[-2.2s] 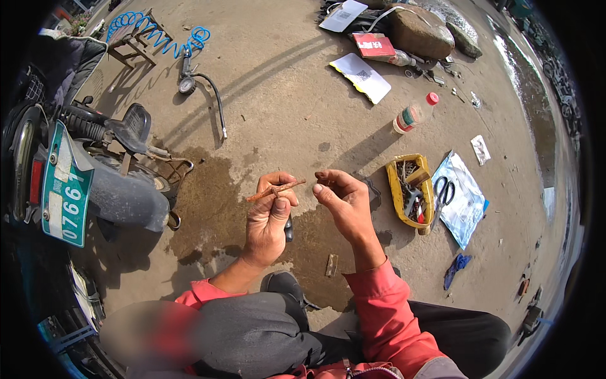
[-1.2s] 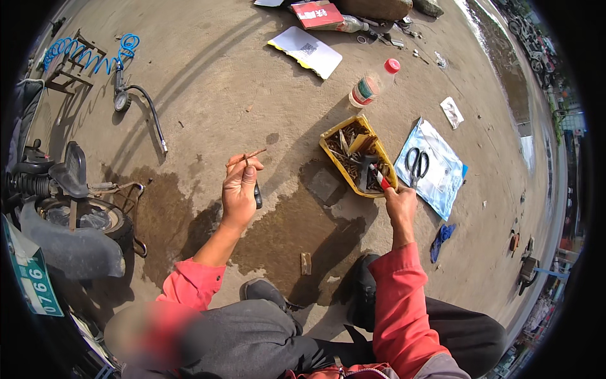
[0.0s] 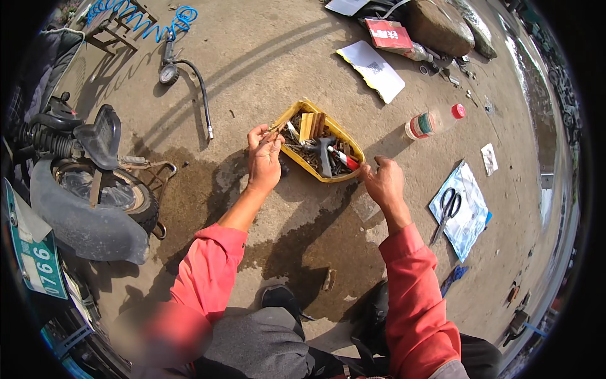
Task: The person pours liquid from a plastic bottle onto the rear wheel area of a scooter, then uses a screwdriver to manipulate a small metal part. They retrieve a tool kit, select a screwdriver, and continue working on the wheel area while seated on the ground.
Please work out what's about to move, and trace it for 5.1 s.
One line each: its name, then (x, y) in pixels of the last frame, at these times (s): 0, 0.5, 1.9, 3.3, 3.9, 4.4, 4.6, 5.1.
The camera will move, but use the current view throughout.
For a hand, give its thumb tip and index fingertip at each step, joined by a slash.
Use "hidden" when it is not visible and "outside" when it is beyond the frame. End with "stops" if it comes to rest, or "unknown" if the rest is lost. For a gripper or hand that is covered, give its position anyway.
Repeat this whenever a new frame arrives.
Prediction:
red and silver glue tube: (345, 159) (337, 152) (310, 193) (290, 240) (283, 250) (263, 248) (255, 248) (268, 260)
black T-handle tire repair tool: (325, 153) (325, 153) (325, 153) (310, 143) (347, 135) (311, 215) (292, 232) (264, 251)
left hand: (278, 140)/(281, 138) (280, 145)/(270, 128) (313, 217)/(308, 198) (294, 251)/(298, 244) (290, 260)/(292, 255) (280, 248)/(281, 256) (269, 249)/(277, 254) (261, 254)/(274, 238)
right hand: (365, 165)/(376, 161) (351, 156)/(346, 150) (304, 205)/(317, 197) (320, 143)/(319, 138) (350, 129)/(362, 130) (309, 204)/(320, 198) (288, 231)/(300, 222) (266, 250)/(270, 243)

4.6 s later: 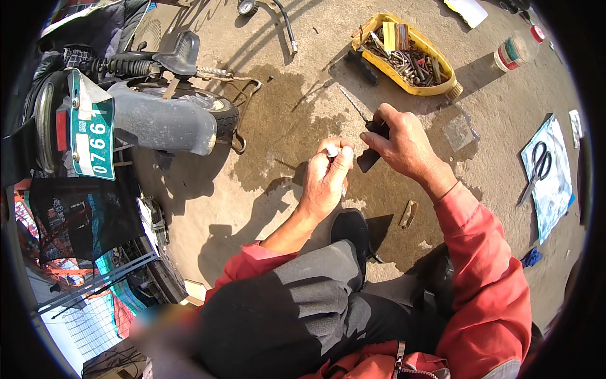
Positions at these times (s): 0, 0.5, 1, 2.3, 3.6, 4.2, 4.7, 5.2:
red and silver glue tube: (332, 154) (344, 173) (339, 170) (335, 146) (341, 156) (337, 154) (337, 155) (362, 105)
black T-handle tire repair tool: (374, 137) (340, 158) (332, 161) (323, 164) (305, 164) stops
left hand: (345, 149)/(354, 161) (335, 150)/(354, 141) (322, 148)/(344, 147) (319, 148)/(334, 143) (322, 146)/(322, 158) (318, 146)/(323, 152) stops
right hand: (370, 136)/(384, 129) (343, 155)/(350, 150) (344, 156)/(345, 155) (336, 158)/(340, 144) (342, 165)/(353, 159) (343, 162)/(352, 152) (344, 150)/(346, 159) (371, 112)/(372, 106)

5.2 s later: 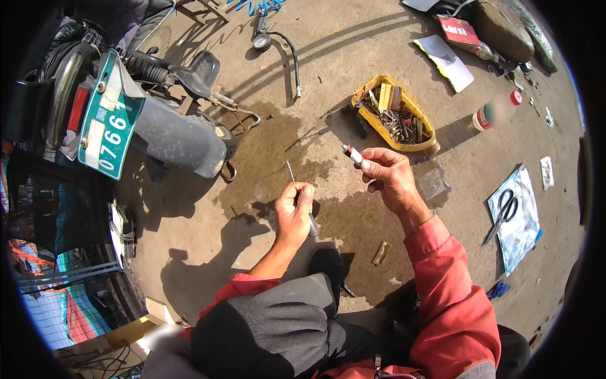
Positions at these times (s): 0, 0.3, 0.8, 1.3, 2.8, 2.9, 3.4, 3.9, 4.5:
red and silver glue tube: (355, 155) (387, 118) (389, 95) (393, 80) (384, 78) stops
black T-handle tire repair tool: (301, 199) (305, 203) (301, 208) (301, 211) hidden (304, 216) stops
left hand: (310, 187)/(313, 192) (316, 195)/(318, 199) (315, 202)/(316, 208) (315, 205)/(317, 210) unknown
right hand: (362, 162)/(363, 157) (398, 118)/(394, 117) (397, 93)/(408, 92) (396, 73)/(398, 79) (386, 72)/(389, 76) stops

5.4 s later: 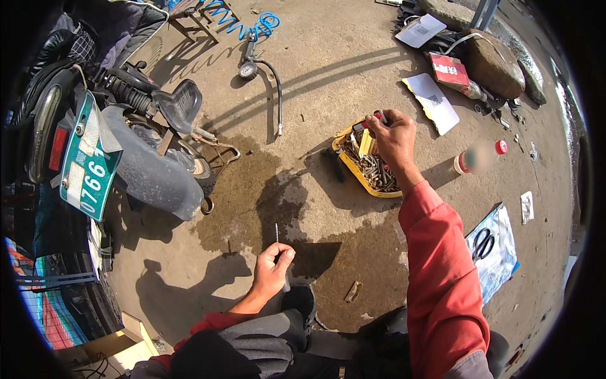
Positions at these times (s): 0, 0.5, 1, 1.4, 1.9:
red and silver glue tube: (371, 121) (376, 129) (366, 135) (364, 134) (367, 130)
right hand: (369, 118)/(377, 121) (382, 123)/(381, 129) (369, 130)/(370, 134) (367, 130)/(370, 135) (368, 128)/(375, 132)

